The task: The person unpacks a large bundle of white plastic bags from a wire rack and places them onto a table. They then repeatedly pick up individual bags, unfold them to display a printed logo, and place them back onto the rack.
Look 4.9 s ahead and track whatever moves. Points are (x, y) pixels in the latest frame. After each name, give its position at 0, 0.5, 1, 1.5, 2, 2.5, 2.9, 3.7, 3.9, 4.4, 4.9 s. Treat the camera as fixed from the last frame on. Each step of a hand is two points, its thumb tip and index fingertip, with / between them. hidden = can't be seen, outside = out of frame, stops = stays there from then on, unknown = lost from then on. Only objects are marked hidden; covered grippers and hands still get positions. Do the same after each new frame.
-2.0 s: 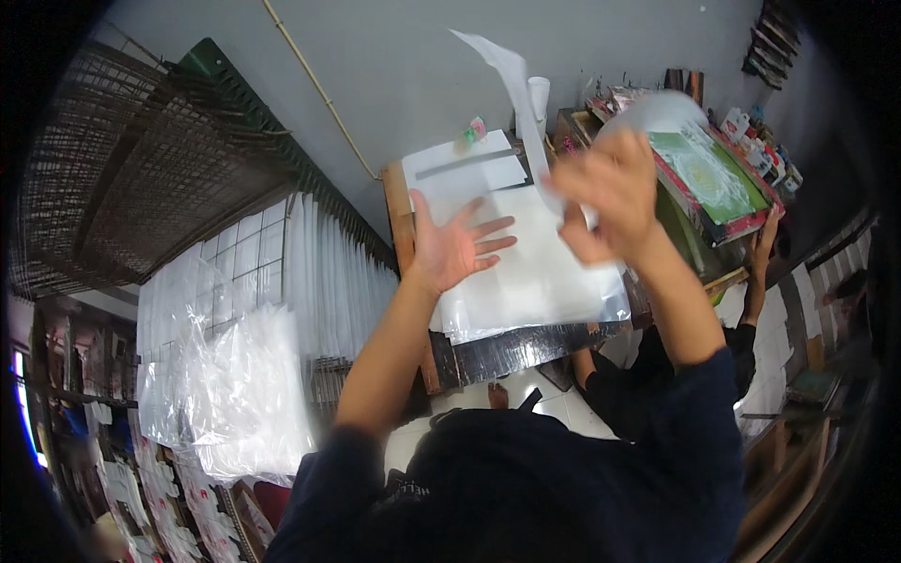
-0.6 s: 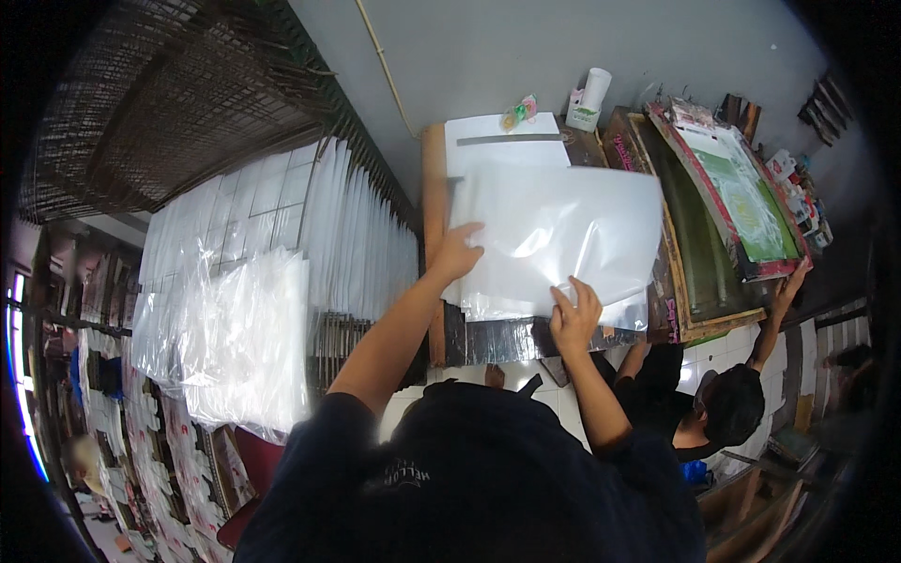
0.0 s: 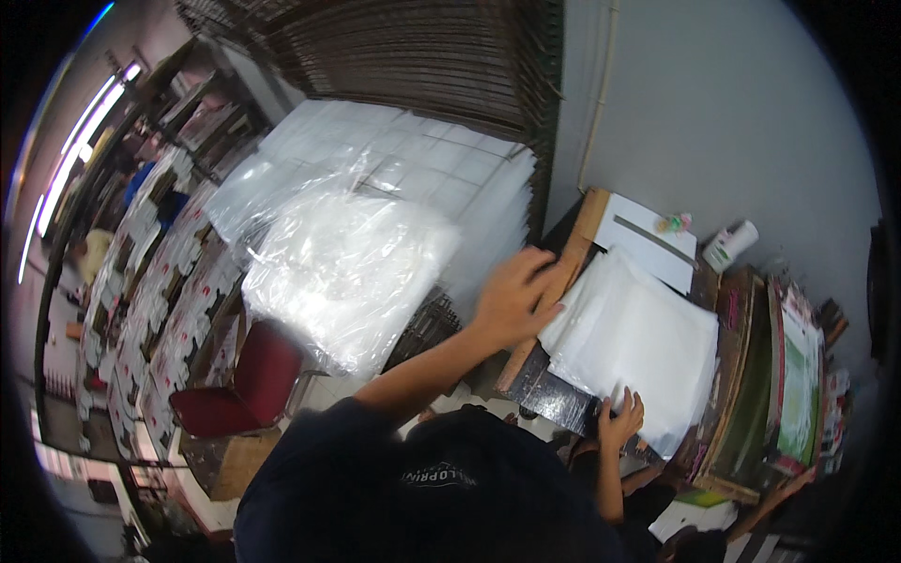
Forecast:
crumpled clear plastic wrapper: (345, 253) (342, 245) (261, 356) (228, 431) (269, 483) (285, 498) (214, 498) (175, 435) (179, 428) (190, 444) hidden
left hand: (554, 306)/(555, 263) (336, 251)/(332, 231) (236, 362)/(248, 353) (249, 470)/(217, 442) (274, 509)/(283, 512) (296, 519)/(308, 532) (220, 508)/(231, 515) (152, 434)/(163, 442) (162, 442)/(171, 458) (278, 483)/(279, 483) (247, 310)/(254, 307)
right hand: (608, 400)/(628, 389) (595, 315)/(611, 299) (259, 436)/(229, 389) (235, 432)/(242, 430) (144, 423)/(145, 429) (90, 380)/(83, 423) (86, 409)/(83, 440) (336, 427)/(345, 437) (371, 463)/(382, 467) (311, 399)/(321, 387) (360, 399)/(366, 396)

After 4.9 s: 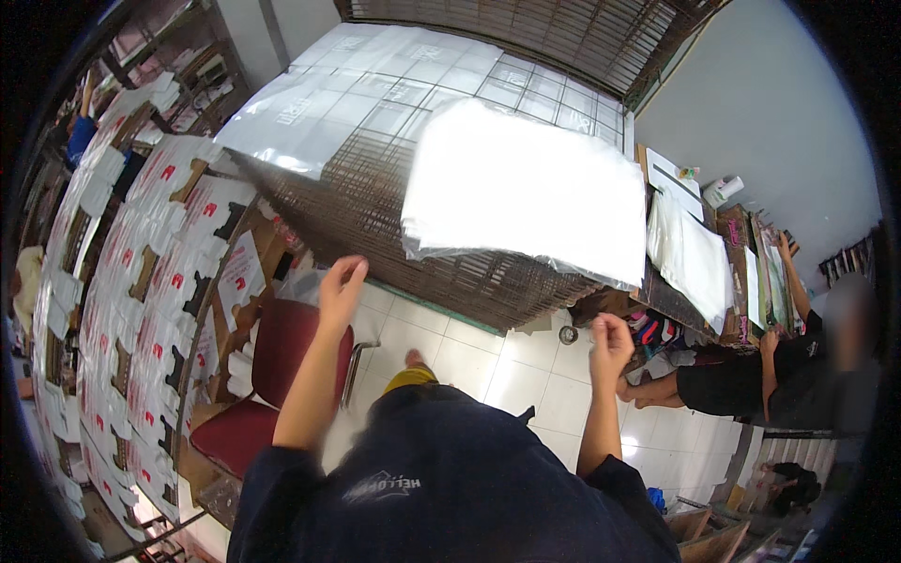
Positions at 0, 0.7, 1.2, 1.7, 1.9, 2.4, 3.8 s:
large clear plastic packaging bag: (524, 194) (527, 188) (537, 170) (530, 176) (534, 173) (521, 175) (533, 171)
stack of white plastic bags: (524, 190) (528, 189) (538, 167) (540, 167) (540, 167) (536, 168) (599, 130)
left hand: (361, 268)/(360, 265) (439, 191)/(431, 173) (461, 147)/(447, 110) (604, 197)/(600, 173) (591, 153)/(591, 130) (577, 168)/(577, 138) (524, 134)/(520, 97)
right hand: (597, 321)/(599, 317) (631, 245)/(640, 234) (614, 225)/(633, 207) (609, 204)/(606, 189) (589, 202)/(606, 175) (564, 183)/(610, 151) (638, 160)/(648, 139)

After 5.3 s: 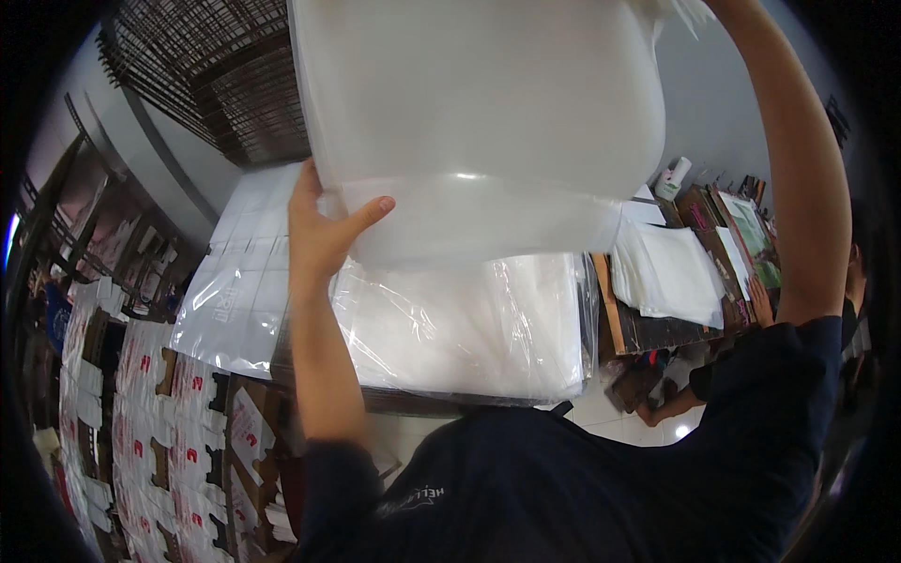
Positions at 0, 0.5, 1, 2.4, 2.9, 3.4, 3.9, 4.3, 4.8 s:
stack of white plastic bags: (479, 120) (631, 144) (758, 213) (657, 273) (665, 269) (657, 268) (664, 273) stops
left hand: (395, 201)/(332, 147) (607, 228)/(601, 208) (730, 290)/(724, 281) (674, 329)/(659, 318) (661, 307)/(656, 280) (670, 312)/(664, 284) (571, 328)/(545, 307) (570, 326)/(540, 311) (569, 325)/(538, 303)

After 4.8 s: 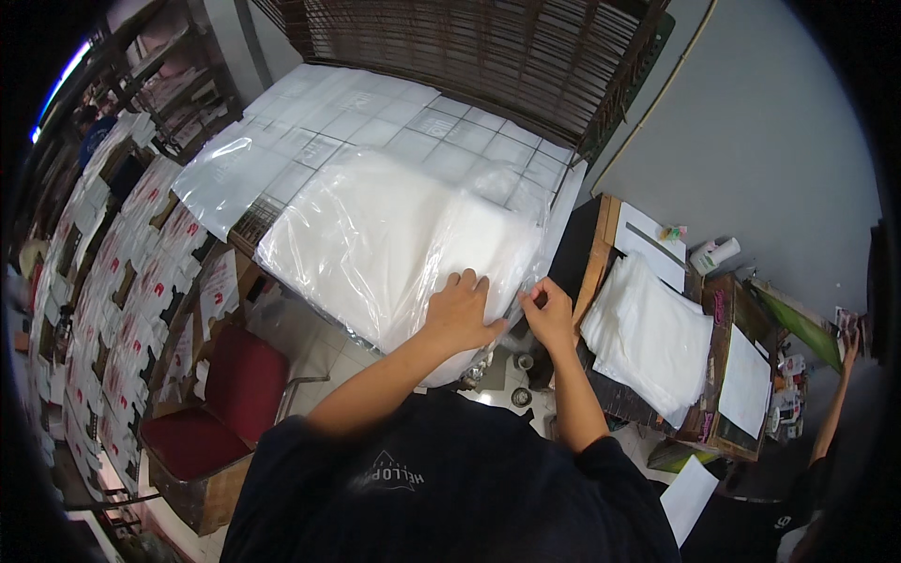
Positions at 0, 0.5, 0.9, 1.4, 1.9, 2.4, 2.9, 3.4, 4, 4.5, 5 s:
large clear plastic packaging bag: (401, 253) (401, 257) (399, 260) (398, 259) (398, 258) (396, 259) (398, 257) (396, 255) (462, 263) stops
stack of white plastic bags: (401, 253) (401, 257) (399, 260) (398, 259) (395, 254) (388, 251) (389, 251) (394, 247) (605, 166) (728, 265) (656, 335)
left hand: (497, 324)/(479, 285) (503, 322)/(487, 276) (485, 304)/(485, 261) (481, 310)/(487, 262) (460, 296)/(478, 277) (470, 315)/(467, 272) (456, 301)/(457, 260) (457, 285)/(445, 241) (620, 48)/(694, 9) (803, 199)/(816, 185) (619, 279)/(636, 283)
right hand: (519, 296)/(530, 294) (514, 307)/(518, 291) (506, 302)/(510, 290) (489, 307)/(493, 286) (498, 287)/(517, 281) (475, 283)/(479, 280) (475, 296)/(464, 271) (486, 299)/(475, 271) (610, 281)/(671, 241) (746, 338)/(747, 331) (648, 398)/(660, 377)

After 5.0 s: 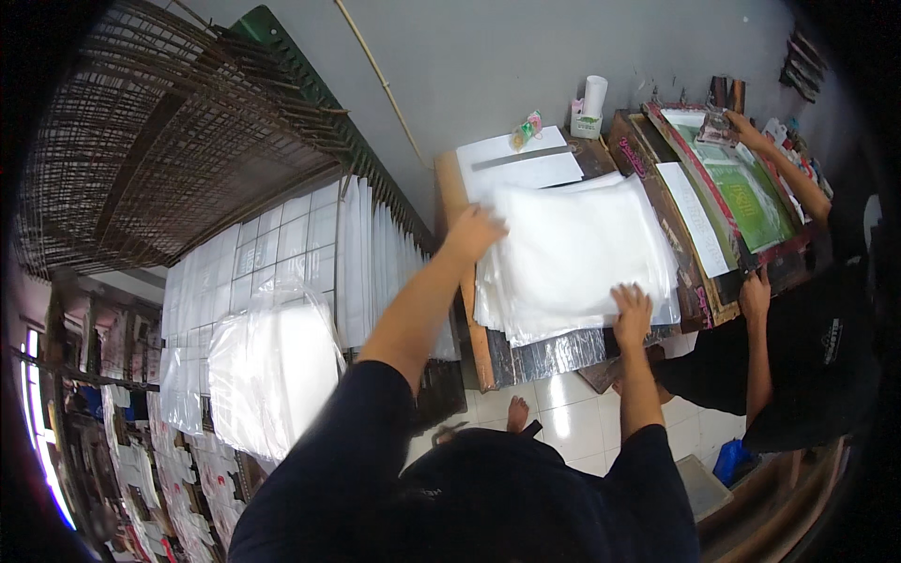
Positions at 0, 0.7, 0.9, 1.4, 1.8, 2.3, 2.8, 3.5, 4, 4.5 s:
large clear plastic packaging bag: (275, 377) (275, 377) (275, 377) (261, 398) (266, 393) (265, 394) (267, 393) (273, 390) (262, 387) (289, 368)
stack of white plastic bags: (277, 380) (277, 380) (277, 380) (277, 380) (271, 390) (266, 394) (267, 394) (268, 394) (254, 391) (276, 376)
left hand: (482, 238)/(504, 226) (284, 316)/(265, 259) (305, 407)/(279, 373) (348, 406)/(294, 377) (370, 407)/(320, 364) (356, 400)/(308, 360) (346, 400)/(320, 379) (316, 394)/(312, 388) (323, 405)/(311, 377) (266, 429)/(236, 406)
right hand: (621, 314)/(616, 287) (539, 319)/(534, 292) (453, 356)/(435, 338) (351, 379)/(363, 348) (357, 374)/(365, 354) (317, 353)/(327, 349) (291, 370)/(323, 343) (315, 355)/(327, 350) (279, 384)/(313, 356) (323, 356)/(336, 345)

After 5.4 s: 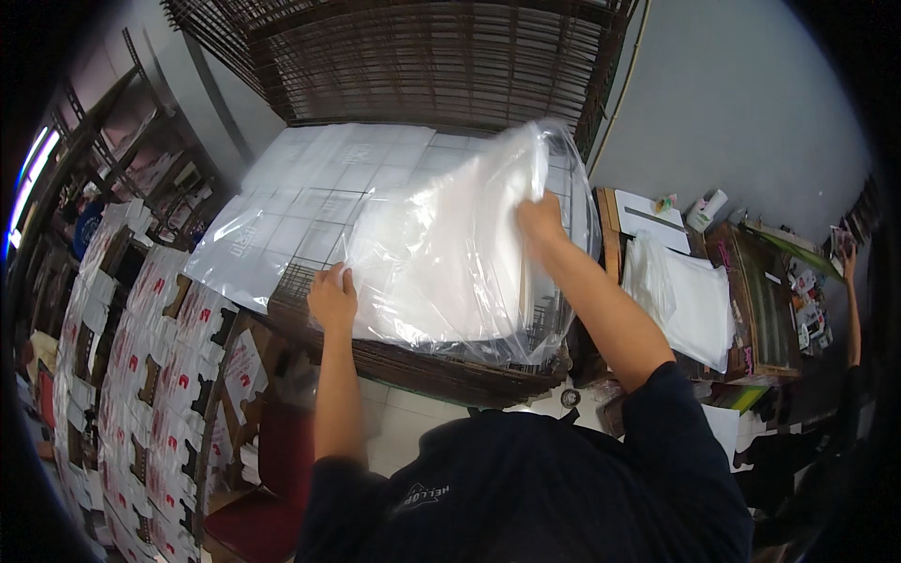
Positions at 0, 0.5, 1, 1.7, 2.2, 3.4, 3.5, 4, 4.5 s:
large clear plastic packaging bag: (448, 260) (423, 252) (416, 255) stops
stack of white plastic bags: (443, 253) (574, 128) (709, 132) (776, 377) (734, 325) (670, 300) (668, 299) (650, 294) (672, 293)
left hand: (348, 273)/(340, 265) (318, 270)/(314, 269) (627, 262)/(717, 329) (684, 297)/(707, 313) (675, 302)/(670, 269) (631, 277)/(618, 246) (632, 276)/(622, 245) (614, 279)/(601, 247) (629, 274)/(612, 247)
right hand: (522, 206)/(516, 192) outside unknown

